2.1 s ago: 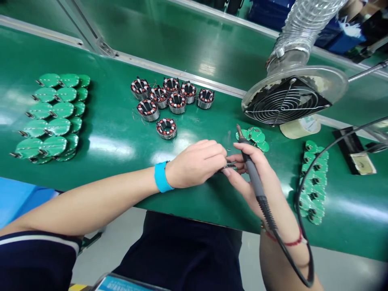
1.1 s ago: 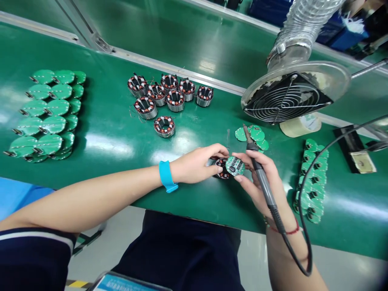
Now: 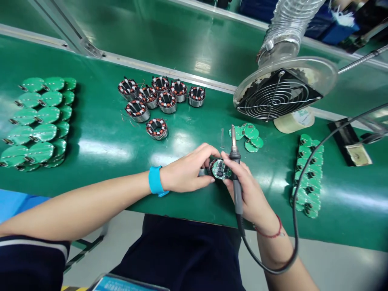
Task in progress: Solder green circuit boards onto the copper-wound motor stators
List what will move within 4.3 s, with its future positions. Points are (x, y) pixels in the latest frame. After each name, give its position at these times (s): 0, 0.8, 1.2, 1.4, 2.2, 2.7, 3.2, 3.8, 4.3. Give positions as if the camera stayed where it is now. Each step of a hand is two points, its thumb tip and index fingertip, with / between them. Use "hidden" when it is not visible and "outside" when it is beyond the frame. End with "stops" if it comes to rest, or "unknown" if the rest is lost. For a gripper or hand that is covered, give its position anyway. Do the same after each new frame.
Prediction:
soldering iron: (236, 179) (246, 179) (248, 181) (248, 182) (247, 192) (247, 192) (305, 159) (319, 162) (262, 147)
copper-wound motor stator: (216, 168) (237, 174) (235, 172) (235, 173) (238, 171) (247, 165) (249, 103) (221, 53) (113, 22)
round green circuit board: hidden (249, 174) (247, 170) (250, 171) (244, 171) (252, 163) (255, 90) (223, 43) (106, 7)
copper-wound motor stator: (196, 96) (196, 96) (196, 96) (196, 96) (196, 96) (196, 96) (196, 96) (196, 96) (209, 138)
left hand: (212, 178)/(221, 161) (221, 177)/(224, 165) (218, 179)/(222, 166) (221, 184)/(223, 167) (223, 172)/(227, 171) (225, 172)/(228, 170) (221, 137)/(217, 123) (212, 66)/(205, 53) (209, 141)/(215, 133)
right hand: (224, 179)/(219, 158) (229, 174)/(231, 157) (228, 175)/(236, 160) (231, 173)/(237, 157) (222, 185)/(242, 165) (222, 185)/(238, 170) (293, 138)/(292, 131) (314, 142)/(312, 132) (251, 143)/(261, 132)

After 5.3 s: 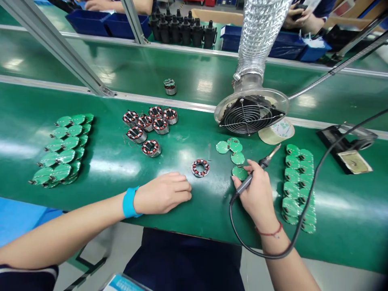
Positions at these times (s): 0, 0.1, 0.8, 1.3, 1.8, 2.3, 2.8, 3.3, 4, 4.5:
soldering iron: (252, 176) (251, 176) (246, 178) (246, 180) (220, 173) (220, 169) (221, 170) (222, 172) (226, 173) (220, 173)
round green circuit board: (239, 173) (237, 174) (235, 174) (232, 177) (206, 169) (206, 170) (208, 170) (208, 172) (207, 170) (203, 172)
left hand: (188, 195)/(187, 201) (185, 191)/(182, 196) (190, 178)/(172, 177) (190, 170)/(198, 163) (196, 168)/(197, 170) (195, 165)/(196, 167) (210, 198)/(201, 197) (208, 190)/(204, 194) (205, 170)/(200, 176) (200, 168)/(197, 174)
right hand: (233, 175)/(244, 161) (230, 176)/(243, 161) (236, 182)/(234, 163) (232, 184)/(234, 168) (208, 176)/(205, 156) (208, 177)/(205, 156) (208, 177)/(207, 154) (207, 177)/(209, 155) (205, 176)/(210, 153) (210, 171)/(203, 160)

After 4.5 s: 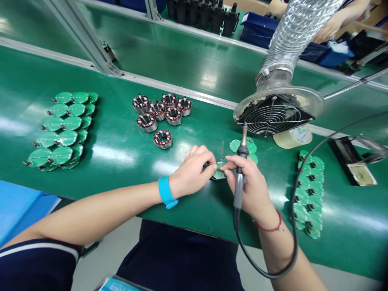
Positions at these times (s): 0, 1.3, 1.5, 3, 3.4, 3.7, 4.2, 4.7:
soldering iron: (240, 174) (282, 194) (247, 188) (262, 197) (280, 221) (278, 215) (274, 203) (233, 173)
left hand: (213, 165)/(211, 171) (212, 165)/(210, 172) (213, 164)/(212, 171) (214, 171)/(213, 177) (213, 170)/(212, 177) (213, 170)/(211, 177) (214, 169)/(213, 177) (201, 165)/(200, 172)
right hand: (227, 170)/(223, 158) (255, 180)/(260, 166) (229, 176)/(232, 157) (242, 180)/(243, 161) (251, 206)/(255, 196) unknown

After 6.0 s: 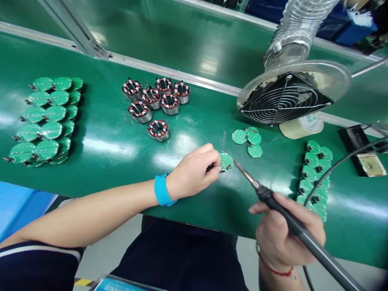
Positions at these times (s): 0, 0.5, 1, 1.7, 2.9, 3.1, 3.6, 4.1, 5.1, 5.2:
soldering iron: hidden hidden (284, 224) (252, 172) (236, 174) (234, 175) (243, 172) (244, 175) (247, 178) (246, 179)
copper-wound motor stator: (222, 167) (223, 165) (222, 166) (214, 165) (212, 164) (217, 166) (216, 169) stops
round green circuit board: (225, 162) (225, 161) (225, 161) (224, 158) (218, 165) (219, 165) (218, 166) stops
left hand: (212, 166)/(213, 173) (214, 165)/(215, 173) (214, 164)/(215, 172) (217, 153)/(217, 156) (214, 174)/(221, 154) (221, 175)/(223, 158) (220, 177)/(222, 163) (219, 182)/(222, 170) (221, 177)/(218, 167) (221, 174)/(218, 168)

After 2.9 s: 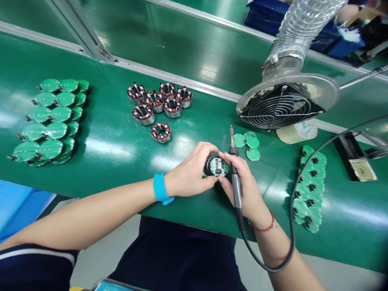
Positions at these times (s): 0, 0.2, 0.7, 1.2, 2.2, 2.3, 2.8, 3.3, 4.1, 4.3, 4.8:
soldering iron: (235, 176) (233, 178) (242, 175) (243, 177) (246, 180) (245, 181) (252, 186) (244, 195) (309, 168) (317, 172) (271, 159)
copper-wound motor stator: (213, 166) (218, 168) (218, 171) (217, 174) (218, 173) (219, 173) (225, 180) (228, 179) (223, 66) (221, 65) (216, 57)
round green circuit board: (219, 167) (220, 167) (219, 168) (218, 172) (219, 171) (220, 171) (228, 179) (231, 179) (229, 53) (225, 55) (217, 48)
left hand: (214, 176)/(221, 157) (221, 177)/(223, 161) (219, 179)/(222, 165) (219, 184)/(222, 172) (220, 179)/(218, 169) (221, 177)/(218, 170) (222, 178)/(221, 174) (226, 177)/(225, 178) (216, 74)/(212, 62) (220, 70)/(215, 59) (191, 105)/(182, 99)
right hand: (219, 177)/(221, 154) (224, 181)/(220, 156) (223, 174)/(229, 154) (226, 173)/(228, 156) (227, 175)/(235, 157) (226, 175)/(233, 159) (233, 178)/(241, 161) (223, 188)/(236, 170) (299, 148)/(301, 141) (307, 153)/(308, 146) (256, 156)/(265, 147)

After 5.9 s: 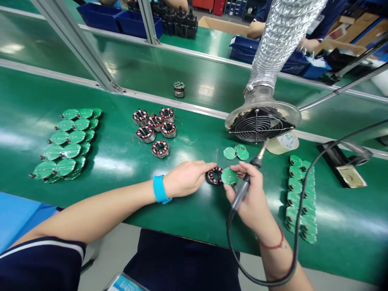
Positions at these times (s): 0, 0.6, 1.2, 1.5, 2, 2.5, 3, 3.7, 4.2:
soldering iron: (246, 183) (246, 183) (237, 182) (233, 182) (279, 201) (273, 191) (272, 193) (234, 187) (235, 185)
round green circuit board: (229, 176) (219, 174) (220, 171) (217, 173) (221, 175) (221, 175) (221, 174) (218, 174) (217, 173)
left hand: (202, 173)/(216, 165) (214, 190)/(216, 195) (216, 177)/(215, 182) (213, 173)/(211, 177) (211, 170)/(211, 176) (211, 170)/(211, 177) (212, 170)/(212, 177) (211, 169)/(210, 172) (204, 170)/(205, 173)
right hand: (227, 183)/(237, 163) (233, 185)/(237, 162) (223, 179)/(225, 162) (222, 177)/(221, 163) (261, 188)/(260, 179) (254, 178)/(249, 179) (254, 180)/(249, 181) (219, 179)/(222, 162) (220, 178)/(222, 160)

